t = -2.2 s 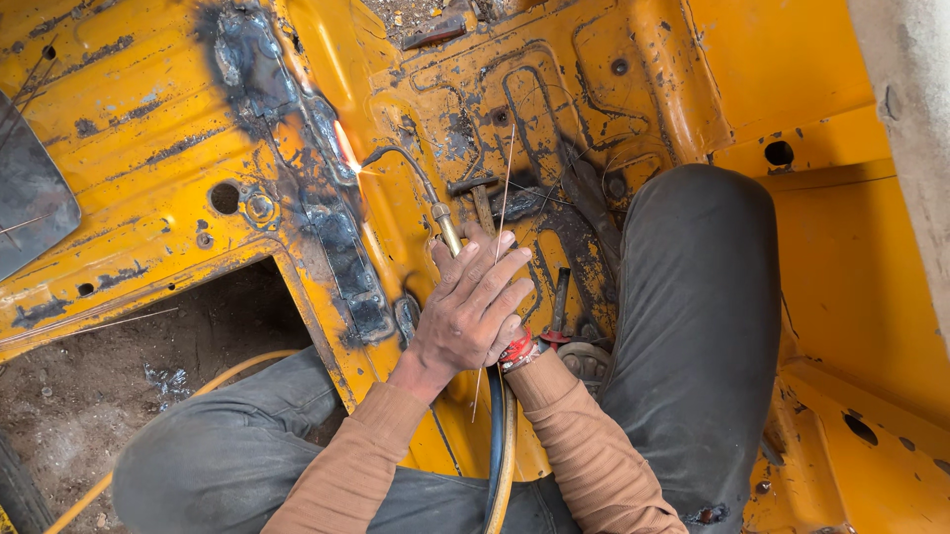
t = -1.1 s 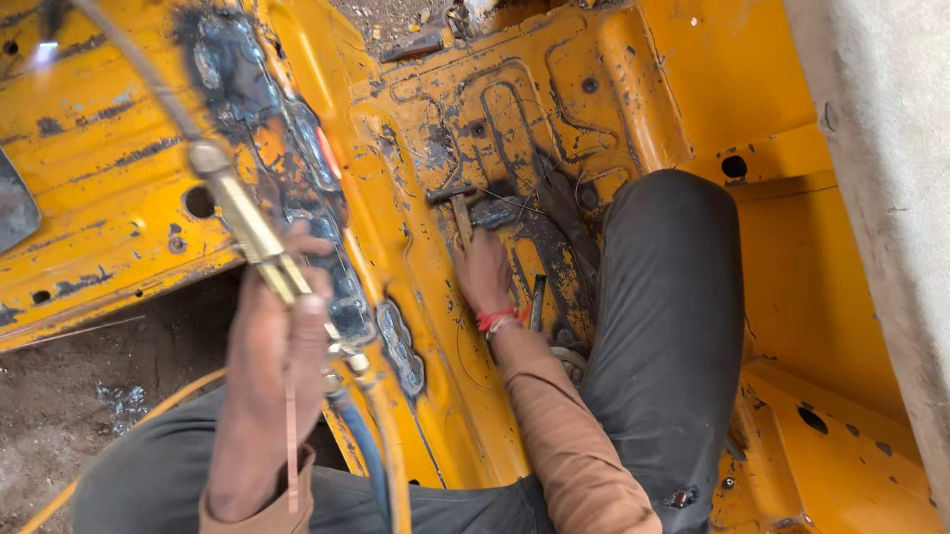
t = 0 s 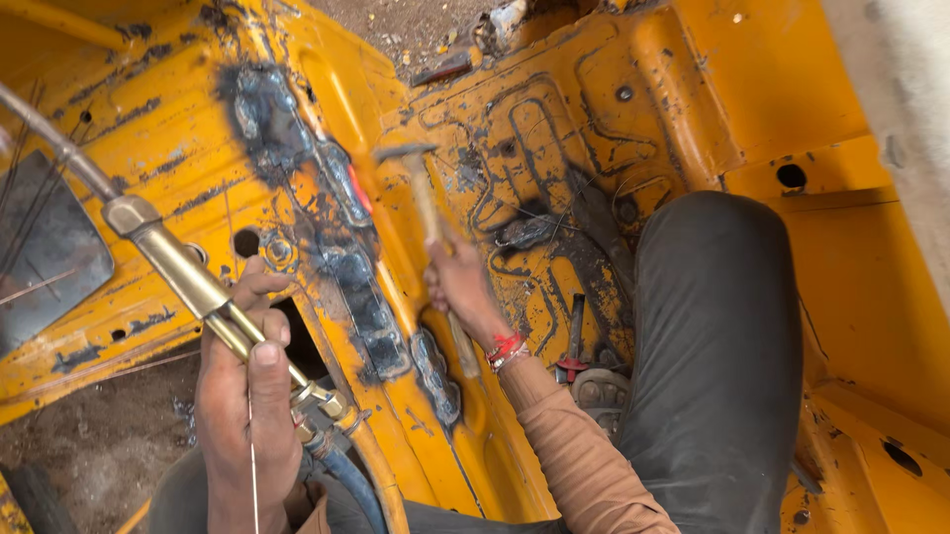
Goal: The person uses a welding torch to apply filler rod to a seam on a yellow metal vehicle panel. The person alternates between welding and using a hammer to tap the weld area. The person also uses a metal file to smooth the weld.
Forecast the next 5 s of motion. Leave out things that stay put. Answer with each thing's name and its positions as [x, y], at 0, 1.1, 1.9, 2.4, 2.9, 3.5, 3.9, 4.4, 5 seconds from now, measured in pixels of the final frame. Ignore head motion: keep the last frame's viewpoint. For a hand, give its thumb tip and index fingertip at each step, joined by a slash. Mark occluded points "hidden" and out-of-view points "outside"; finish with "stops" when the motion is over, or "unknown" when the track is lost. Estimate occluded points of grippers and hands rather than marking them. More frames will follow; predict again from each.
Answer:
brass gas welding torch: [175, 264] [203, 249] [219, 240] [242, 226] [284, 206] [313, 183] [325, 184] [317, 191] [304, 199]
thin copper filler rod: [249, 386] [265, 353] [285, 383] [297, 353] [334, 309] [356, 270] [362, 264] [360, 256] [350, 252]
wooden-handled hammer: [436, 240] [432, 233] [459, 238] [437, 260] [427, 251] [442, 249] [423, 272] [439, 254] [418, 231]
left hand: [266, 339]/[269, 282] [287, 320]/[283, 268] [304, 320]/[314, 293] [316, 302]/[323, 267] [356, 286]/[359, 277] [382, 261]/[377, 264] [388, 254]/[383, 255] [386, 261]/[379, 267] [378, 274]/[361, 256]
right hand: [426, 244]/[435, 217] [428, 234]/[426, 211] [449, 241]/[454, 219] [431, 260]/[427, 235] [423, 258]/[417, 235] [436, 251]/[424, 252] [419, 278]/[417, 251] [434, 254]/[433, 235] [409, 237]/[406, 212]

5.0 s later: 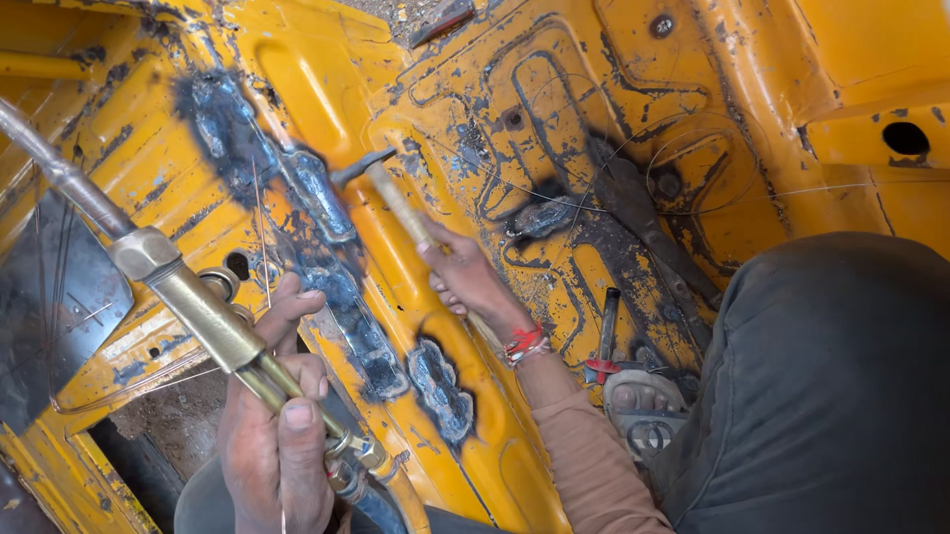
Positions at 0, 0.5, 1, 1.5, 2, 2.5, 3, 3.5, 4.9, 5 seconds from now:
brass gas welding torch: [200, 311] [207, 315] [211, 329] [215, 324] [211, 324] [189, 325] [204, 329] [184, 360] [42, 489] [52, 492]
thin copper filler rod: [273, 356] [281, 355] [286, 348] [293, 337] [290, 336] [279, 336] [287, 354] [273, 343] [163, 465] [167, 462]
wooden-handled hammer: [425, 243] [424, 252] [443, 246] [451, 245] [439, 258] [449, 269] [437, 285] [423, 261] [384, 255] [386, 271]
left hand: [292, 395]/[306, 339] [306, 396]/[319, 349] [304, 421]/[330, 406] [308, 419]/[341, 414] [307, 412]/[339, 406] [300, 423]/[329, 402] [306, 428]/[328, 372] [290, 454]/[331, 431] outside outside
right hand: [418, 250]/[417, 214] [421, 257]/[422, 225] [439, 255]/[435, 226] [440, 246]/[434, 225] [438, 261]/[431, 233] [442, 264]/[431, 259] [431, 278]/[423, 250] [423, 261]/[418, 233] [414, 296]/[406, 249] [409, 297]/[401, 249]

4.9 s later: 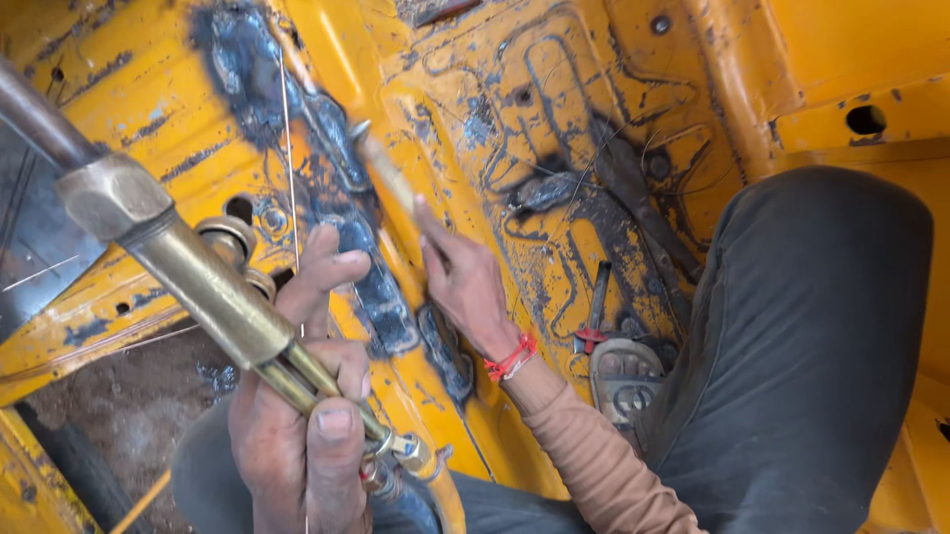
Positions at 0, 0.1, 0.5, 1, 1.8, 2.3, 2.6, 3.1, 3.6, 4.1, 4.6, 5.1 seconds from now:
brass gas welding torch: [200, 289] [203, 298] [209, 300] [221, 288] [242, 268] [249, 274] [256, 271] [320, 236] [363, 231] [488, 188] [460, 264] [451, 280]
thin copper filler rod: [298, 289] [297, 291] [301, 276] [305, 260] [325, 241] [328, 244] [333, 251] [372, 323] [378, 412] [313, 349] [315, 232] [316, 137]
wooden-handled hammer: [411, 205] [414, 218] [406, 204] [401, 200] [431, 230] [443, 219] [432, 207] [497, 203] [529, 222] stops
left hand: [324, 410]/[360, 392] [322, 411]/[364, 397] [322, 399]/[359, 392] [328, 379]/[362, 372] [355, 359]/[365, 359] [356, 352]/[366, 369] [360, 350]/[372, 360] [395, 324]/[410, 332] [425, 320]/[435, 301] [350, 270]/[357, 230] [351, 125]/[359, 133] [353, 139]/[359, 127]
right hand: [429, 253]/[424, 208] [426, 251]/[423, 205] [419, 242]/[418, 197] [418, 238]/[415, 191] [444, 219]/[432, 207] [444, 210]/[435, 188] [439, 203]/[425, 183] [497, 216]/[503, 180] [485, 294]/[476, 288] [467, 269]/[467, 270] [449, 317]/[441, 326] [441, 331]/[429, 341]

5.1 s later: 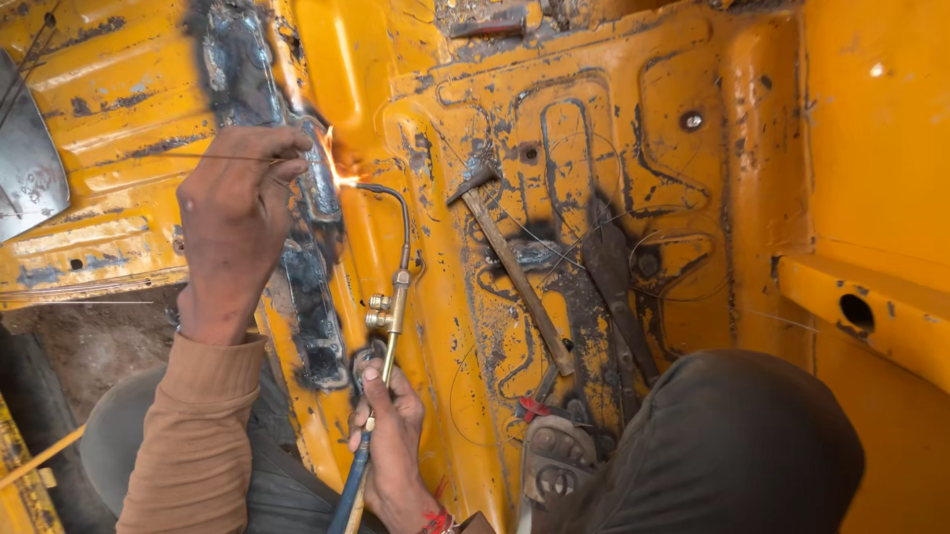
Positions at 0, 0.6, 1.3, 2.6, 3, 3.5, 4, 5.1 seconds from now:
brass gas welding torch: [398, 311] [387, 311] [388, 304] [383, 302] stops
thin copper filler rod: [237, 157] [265, 148] [307, 161] [293, 150] [295, 152] stops
left hand: [290, 161]/[295, 153] [297, 163]/[302, 163] [304, 158]/[319, 157] [321, 148]/[319, 153] [319, 150]/[322, 154] [327, 152]/[324, 157] [314, 156]/[324, 156] [315, 157]/[328, 155]
right hand: [367, 370]/[357, 371] [364, 370]/[349, 369] [365, 361]/[350, 361] [360, 356]/[343, 360] stops

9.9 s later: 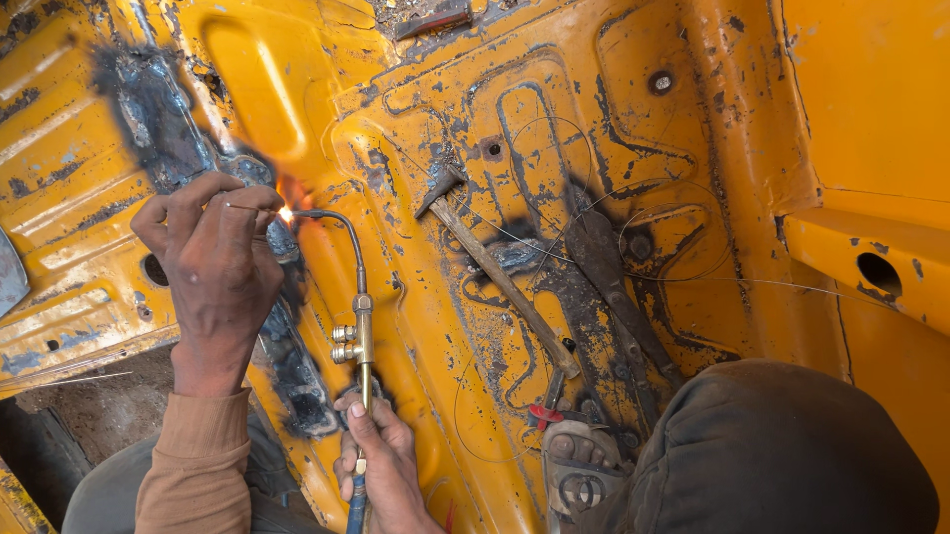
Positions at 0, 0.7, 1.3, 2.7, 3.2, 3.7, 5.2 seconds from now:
brass gas welding torch: [364, 338] [364, 341] [371, 335] [351, 330] stops
thin copper filler rod: [252, 209] [263, 206] [214, 181] [219, 191] [221, 187] [226, 185] [233, 186]
left hand: [256, 212]/[268, 211] [264, 212]/[274, 209] [242, 202]/[247, 200] [230, 196]/[239, 200] [225, 198]/[237, 198] [222, 199]/[243, 198] [232, 204]/[246, 204]
right hand: [356, 400]/[336, 411] [355, 407]/[335, 415] [355, 405]/[334, 407] [342, 397]/[320, 401] [338, 398]/[316, 403] stops

